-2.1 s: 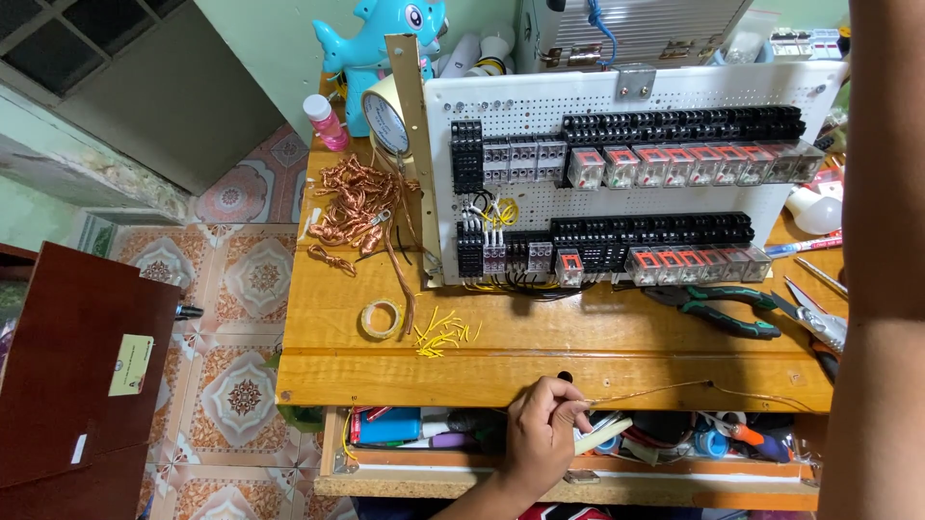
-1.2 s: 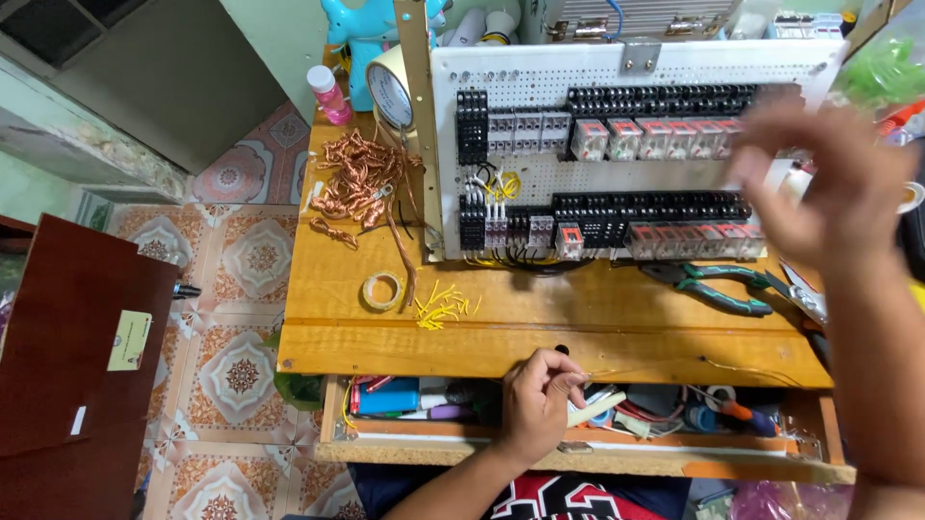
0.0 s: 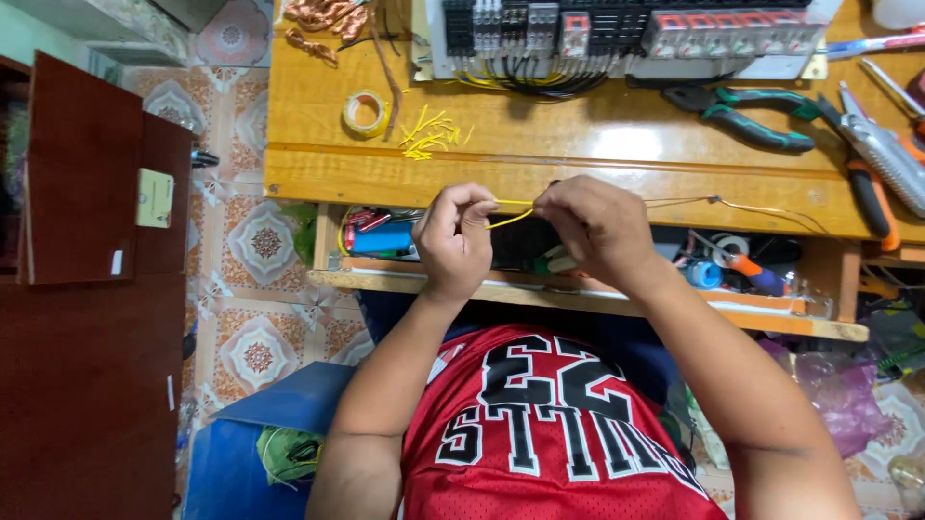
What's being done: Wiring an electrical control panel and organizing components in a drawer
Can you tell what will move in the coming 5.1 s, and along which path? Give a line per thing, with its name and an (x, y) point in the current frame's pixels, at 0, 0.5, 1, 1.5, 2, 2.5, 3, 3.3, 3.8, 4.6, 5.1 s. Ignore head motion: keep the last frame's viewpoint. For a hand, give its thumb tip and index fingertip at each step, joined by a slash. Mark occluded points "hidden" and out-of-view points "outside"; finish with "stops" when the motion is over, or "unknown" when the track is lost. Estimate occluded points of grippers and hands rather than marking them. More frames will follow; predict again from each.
thin copper wire: (658, 202) (548, 221) (462, 231) (497, 230) (483, 240) (481, 242) (497, 245) (513, 237) (530, 230) (537, 226) (493, 226)
long yellow insulation strip: (509, 211) (330, 208) (173, 224) (211, 205) (215, 282) (229, 268) hidden hidden hidden hidden hidden
left hand: (480, 189)/(487, 201) (192, 202)/(224, 200) outside/(20, 226) (30, 233)/(31, 225) (42, 334)/(29, 332) (76, 288)/(70, 283) (272, 281)/(257, 263) (254, 268)/(234, 277) (243, 260)/(264, 266) (276, 268)/(281, 269) (283, 284)/(286, 283)
right hand: (541, 210)/(538, 207) (445, 210)/(442, 211) (347, 223)/(347, 219) (329, 231)/(331, 226) (312, 283)/(316, 276) (294, 289)/(296, 282) (265, 273)/(266, 268) (257, 271)/(260, 263) (266, 258)/(272, 251) (296, 268)/(309, 260) (281, 283)/(295, 272)

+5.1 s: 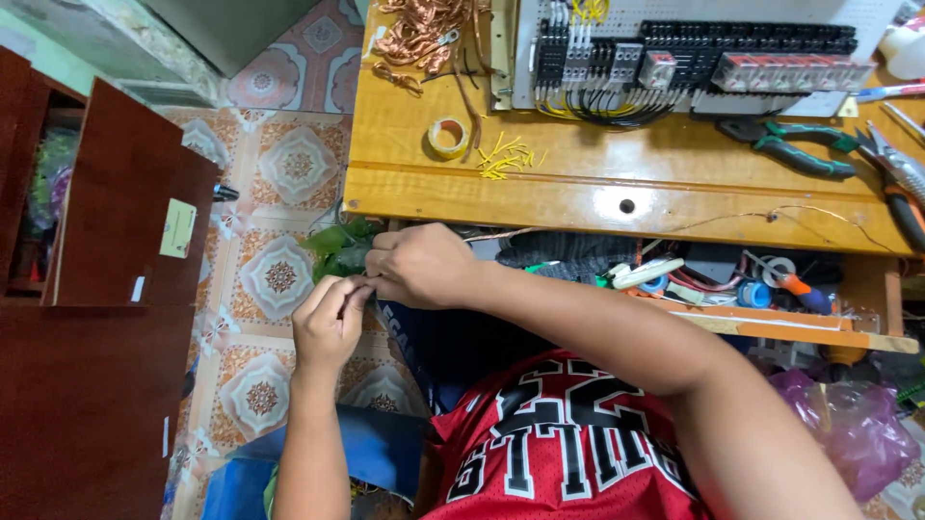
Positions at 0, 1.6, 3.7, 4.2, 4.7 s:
thin copper wire: (578, 228) (636, 226) (601, 147) (598, 147) (662, 86)
left hand: (369, 285)/(371, 285) (300, 147)/(290, 132) (599, 217)/(583, 219) (596, 217)/(583, 219) (584, 217)/(585, 211)
right hand: (371, 282)/(385, 272) (671, 220)/(685, 238) outside unknown

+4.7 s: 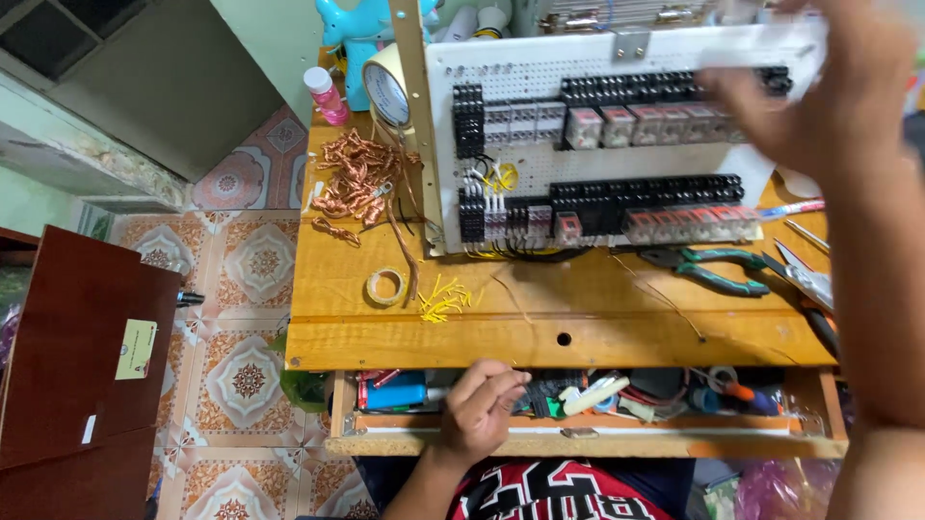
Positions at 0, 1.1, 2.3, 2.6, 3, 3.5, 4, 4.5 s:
thin copper wire: (578, 257) (642, 325) (663, 325) (672, 298) (661, 275) (616, 303) (645, 319) (667, 339)
short yellow insulation piece: hidden hidden hidden hidden (583, 383) (565, 372) (606, 399) (468, 509)
left hand: (522, 387)/(522, 380) (605, 350)/(619, 336) (544, 347)/(542, 344) (577, 372)/(569, 371) (585, 349)/(579, 342) (542, 330)/(538, 325) (584, 391)/(571, 385) (452, 482)/(457, 486)
right hand: (702, 110)/(759, 55) (637, 335)/(634, 331) (671, 349)/(683, 346) (638, 392)/(646, 373) (585, 349)/(581, 347) (565, 348)/(566, 357) (571, 365)/(575, 368) (529, 493)/(521, 476)

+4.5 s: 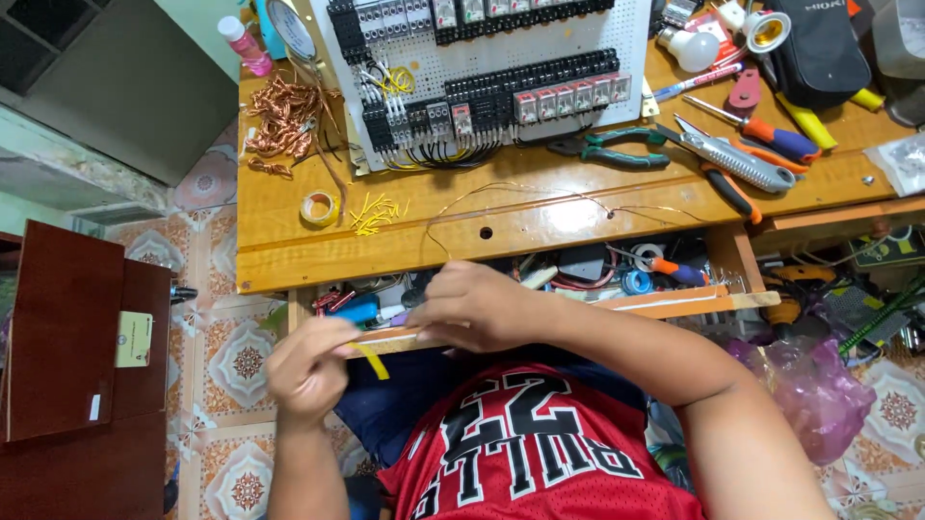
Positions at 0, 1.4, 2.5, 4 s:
thin copper wire: (528, 186) (484, 285) (472, 278) (474, 271)
short yellow insulation piece: (373, 360) (176, 344) hidden hidden
left hand: (355, 337)/(361, 342) (180, 364)/(206, 358) (267, 349)/(264, 337) (257, 346)/(257, 340)
right hand: (419, 334)/(411, 321) (340, 359)/(342, 357) (274, 368)/(282, 351) (351, 251)/(347, 242)

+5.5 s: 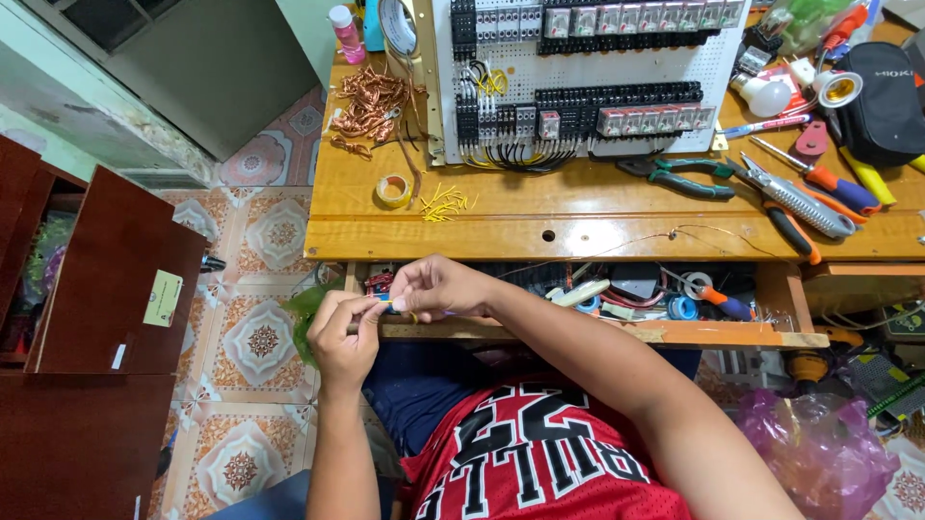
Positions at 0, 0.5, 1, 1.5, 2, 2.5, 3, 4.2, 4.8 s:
left hand: (384, 295)/(379, 300) (388, 307)/(375, 294) (369, 313)/(359, 292) (343, 292)/(338, 290) (355, 287)/(355, 286) (358, 289)/(356, 288) (365, 287)/(361, 286) (345, 301)/(342, 299) (345, 301)/(343, 305)
right hand: (394, 307)/(395, 304) (387, 318)/(385, 311) (375, 314)/(378, 317) (371, 338)/(376, 343) (389, 342)/(389, 349) (391, 348)/(398, 363) (396, 348)/(415, 374) (365, 346)/(374, 354) (364, 360)/(378, 366)

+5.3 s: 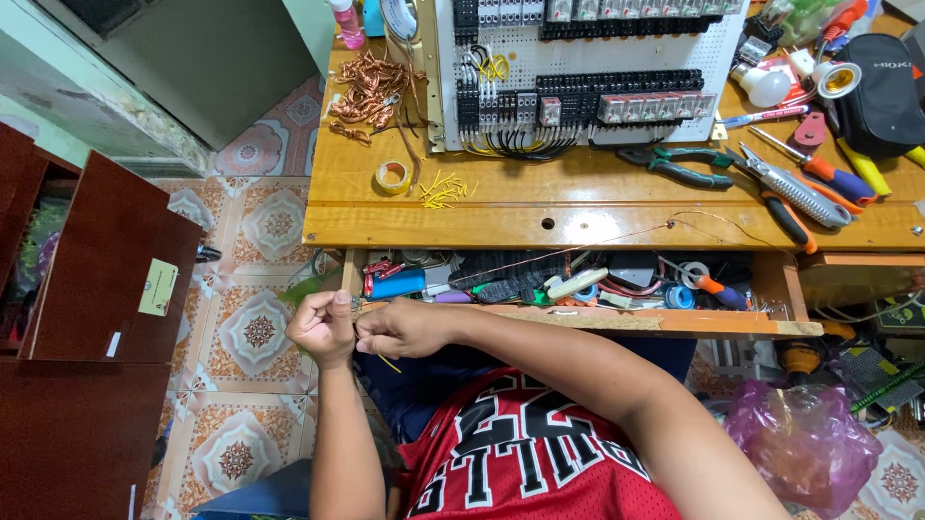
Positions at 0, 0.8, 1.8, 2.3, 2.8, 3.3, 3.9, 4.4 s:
wooden desk drawer: (575, 295) (575, 295) (575, 295) (575, 295) (575, 295) (575, 295) (563, 294) (564, 311)
left hand: (341, 289)/(342, 295) (342, 264)/(342, 273) (373, 279)/(369, 281) (360, 280)/(365, 290) (364, 280)/(366, 289) (361, 269)/(365, 279) (372, 276)/(367, 289) (367, 296)/(367, 311)
right hand: (364, 343)/(374, 350) (416, 303)/(411, 294) (374, 290)/(378, 291) (364, 295)/(373, 281) (367, 295)/(381, 294) (370, 321)/(380, 310) (494, 337)/(497, 320) (486, 359)/(492, 345)

